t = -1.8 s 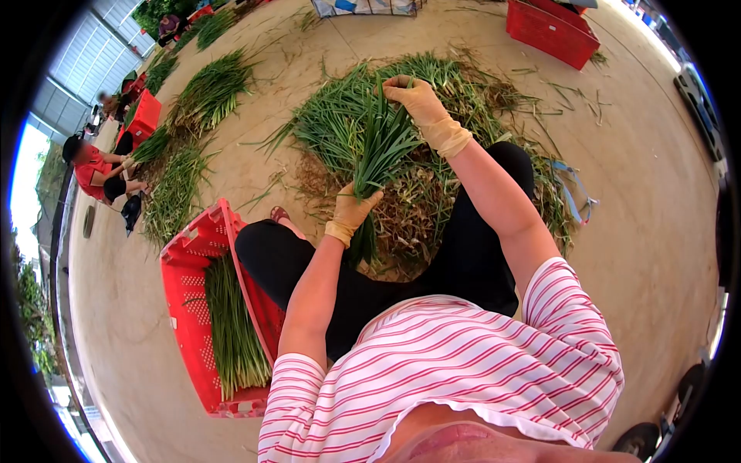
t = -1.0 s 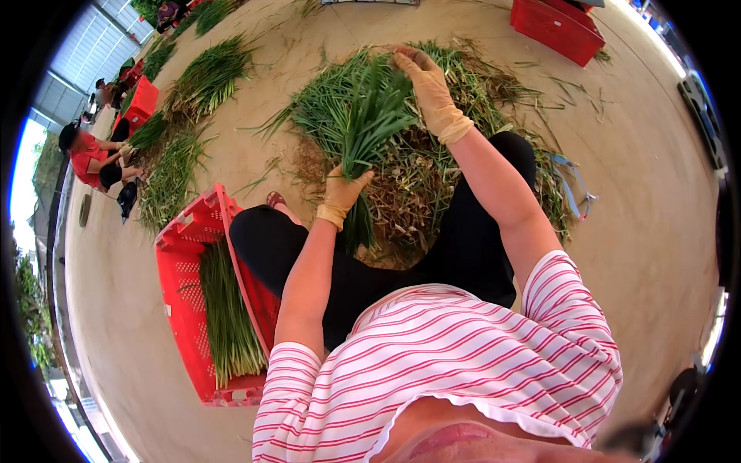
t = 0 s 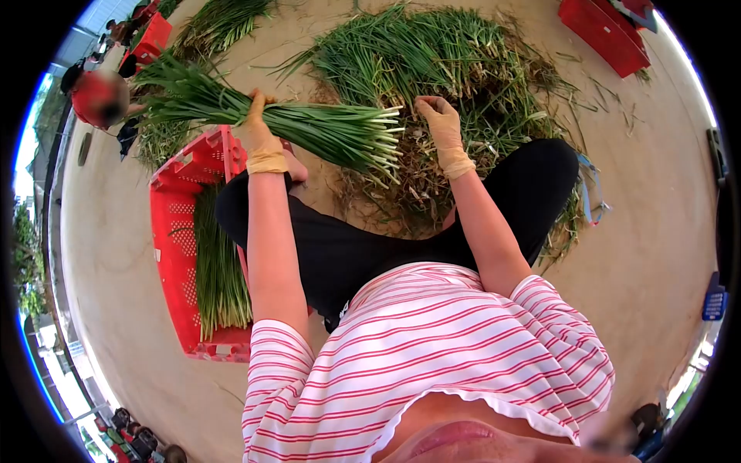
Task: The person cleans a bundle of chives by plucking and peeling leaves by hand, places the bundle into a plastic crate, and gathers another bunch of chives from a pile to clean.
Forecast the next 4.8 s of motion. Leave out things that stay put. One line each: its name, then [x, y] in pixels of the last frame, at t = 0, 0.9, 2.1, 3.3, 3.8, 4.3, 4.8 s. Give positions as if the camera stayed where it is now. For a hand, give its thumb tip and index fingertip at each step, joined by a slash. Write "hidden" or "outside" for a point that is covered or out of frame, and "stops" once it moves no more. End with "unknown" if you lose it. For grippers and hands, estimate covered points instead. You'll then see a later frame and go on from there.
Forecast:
bundle of green chives: [278, 118] [250, 128] [317, 127] [295, 214] [270, 249] [165, 292] [204, 266]
left hand: [258, 94]/[258, 92] [207, 118]/[213, 120] [306, 172]/[356, 176] [254, 239]/[236, 225] [246, 233]/[281, 210] [160, 281]/[162, 266] [217, 250]/[192, 246]
right hand: [421, 101]/[419, 101] [350, 150]/[368, 101] [355, 133]/[335, 106] [315, 193]/[274, 184] [277, 266]/[256, 274] [328, 182]/[289, 169] [353, 180]/[326, 162]

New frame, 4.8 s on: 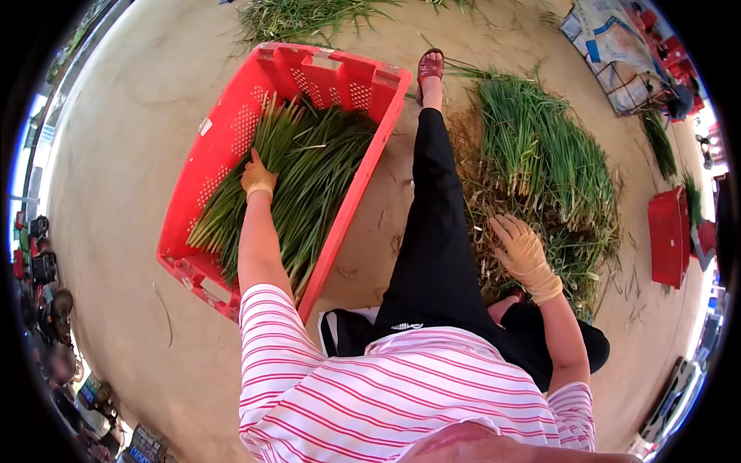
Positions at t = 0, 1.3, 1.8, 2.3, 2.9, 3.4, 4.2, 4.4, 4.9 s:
bundle of green chives: [249, 179] [253, 166] [249, 163] [264, 168] [278, 160] stops
bundle of green chives: hidden hidden hidden hidden [537, 148] [537, 148] [542, 139] [558, 142] [547, 144]
left hand: [276, 176]/[251, 149] [290, 136]/[284, 129] [277, 116]/[270, 120] [295, 131]/[286, 120] [535, 189]/[544, 175] [505, 229]/[504, 220] [523, 189]/[524, 183] [516, 179]/[519, 179] [532, 182]/[531, 176]
right hand: [500, 251]/[496, 220] [486, 268]/[483, 249] [486, 278]/[485, 260] [513, 253]/[517, 235] [496, 267]/[496, 270] [524, 194]/[525, 202] [537, 179]/[536, 182] [557, 177]/[552, 177] [536, 179]/[533, 179]

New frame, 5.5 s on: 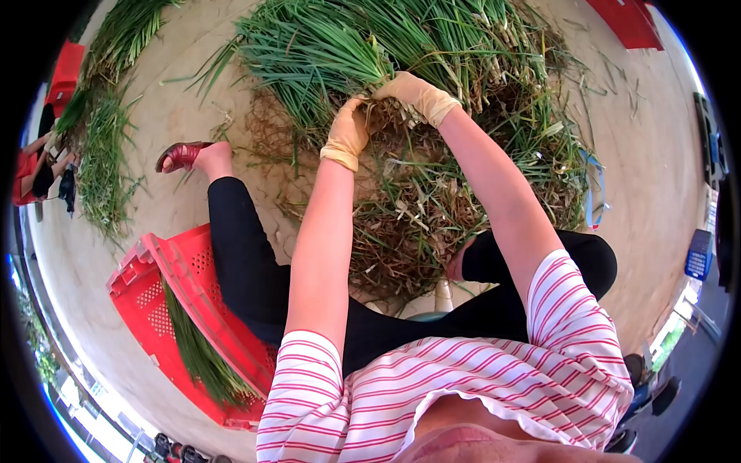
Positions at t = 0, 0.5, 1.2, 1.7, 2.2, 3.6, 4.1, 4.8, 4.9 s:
bundle of green chives: [330, 58] [320, 80] [304, 95] [278, 136] [173, 258] [301, 287] [164, 292] [191, 321] [186, 338]
left hand: [359, 97]/[372, 91] [344, 113]/[347, 111] [304, 121]/[320, 120] [261, 191]/[283, 180] [230, 324]/[228, 260] [322, 242]/[312, 227] [89, 352]/[98, 356] [101, 338]/[111, 342] [100, 336]/[109, 339]
right hand: [374, 94]/[379, 89] [354, 135]/[361, 112] [336, 118]/[331, 114] [356, 100]/[349, 95] [361, 161]/[333, 152] [351, 280]/[337, 237] [461, 241]/[442, 231] [361, 199]/[333, 191] [421, 185]/[405, 204]

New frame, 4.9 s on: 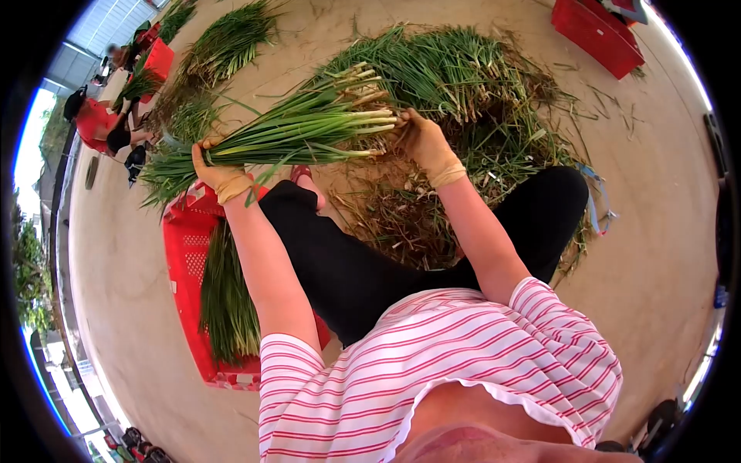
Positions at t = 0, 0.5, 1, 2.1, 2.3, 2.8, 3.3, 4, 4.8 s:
bundle of green chives: [276, 137] [279, 144] [285, 146] [285, 147] [286, 144] [286, 146] [283, 148] stops
left hand: [196, 146]/[204, 147] [195, 143]/[204, 141] [207, 131]/[217, 131] [211, 133]/[218, 133] [215, 129]/[223, 130] [221, 125]/[229, 128] [208, 134]/[216, 140] [200, 143]/[206, 145] [207, 136]/[212, 140]
right hand: [415, 110]/[407, 116] [411, 118]/[415, 132] [406, 121]/[401, 135] [428, 108]/[422, 102] [404, 117]/[406, 116] [395, 122]/[392, 113] [450, 110]/[433, 121] [406, 136]/[407, 127] [433, 129]/[434, 120]

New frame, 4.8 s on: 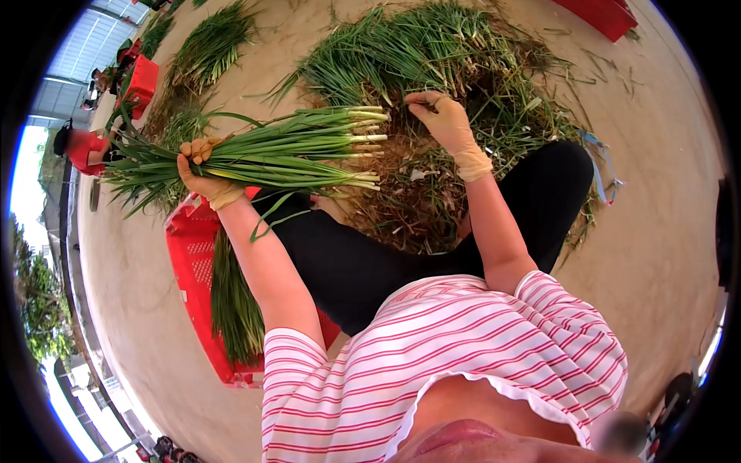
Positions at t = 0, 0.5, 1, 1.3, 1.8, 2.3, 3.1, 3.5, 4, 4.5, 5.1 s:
bundle of green chives: [255, 156] [267, 149] [262, 148] [267, 144] [267, 147] [267, 149] [269, 150] [273, 151] [274, 149] [272, 148] [265, 146]
left hand: [182, 156]/[188, 159] [194, 145]/[201, 150] [185, 148]/[191, 149] [193, 139]/[201, 140] [194, 141]/[201, 148] [183, 153]/[190, 154] [185, 146]/[193, 148] [186, 146]/[195, 152] [189, 141]/[198, 148] [187, 143]/[196, 148] [189, 140]/[199, 139]
right hand: [413, 111]/[413, 101] [364, 126]/[376, 114] [414, 104]/[409, 105] [376, 121]/[371, 121] [401, 111]/[396, 105] [459, 91]/[448, 91] [433, 102]/[422, 110] [405, 108]/[393, 113] [415, 108]/[406, 113] [401, 115]/[389, 120] [370, 138]/[368, 133]

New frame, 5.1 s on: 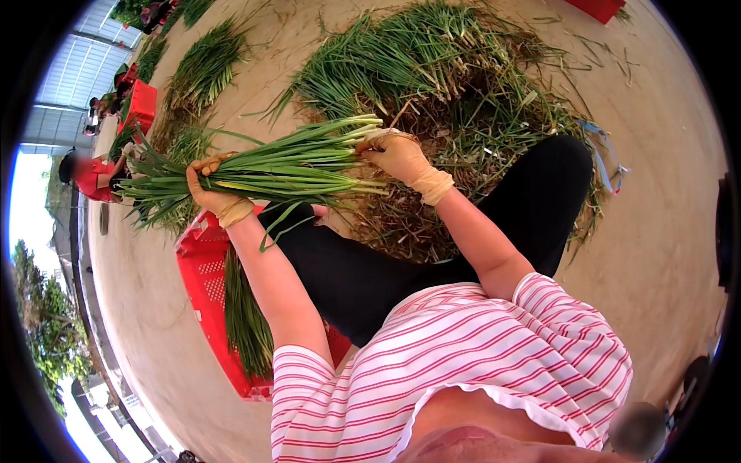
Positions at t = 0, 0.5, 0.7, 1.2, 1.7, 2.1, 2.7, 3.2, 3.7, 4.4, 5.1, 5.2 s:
bundle of green chives: [261, 171] [262, 170] [261, 166] [255, 170] [254, 171] [255, 169] [264, 169] [273, 163] [263, 163] [274, 165] stops
left hand: [187, 171]/[197, 169] [190, 167]/[200, 167] [187, 171]/[195, 171] [182, 178]/[190, 175] [179, 183]/[187, 179] [180, 182]/[188, 180] [184, 180]/[191, 177] [192, 166]/[201, 166] [188, 173]/[197, 170] [199, 161]/[208, 160] [212, 149]/[221, 149] [210, 150]/[220, 152]
right hand: [363, 153]/[362, 147] [365, 156]/[366, 151] [396, 141]/[394, 132] [362, 153]/[365, 142] [372, 143]/[374, 139] [394, 126]/[393, 126] [424, 109]/[413, 113] [365, 153]/[358, 148] [439, 94]/[426, 104] [361, 133]/[354, 133] [371, 121]/[357, 129] [370, 122]/[355, 133]

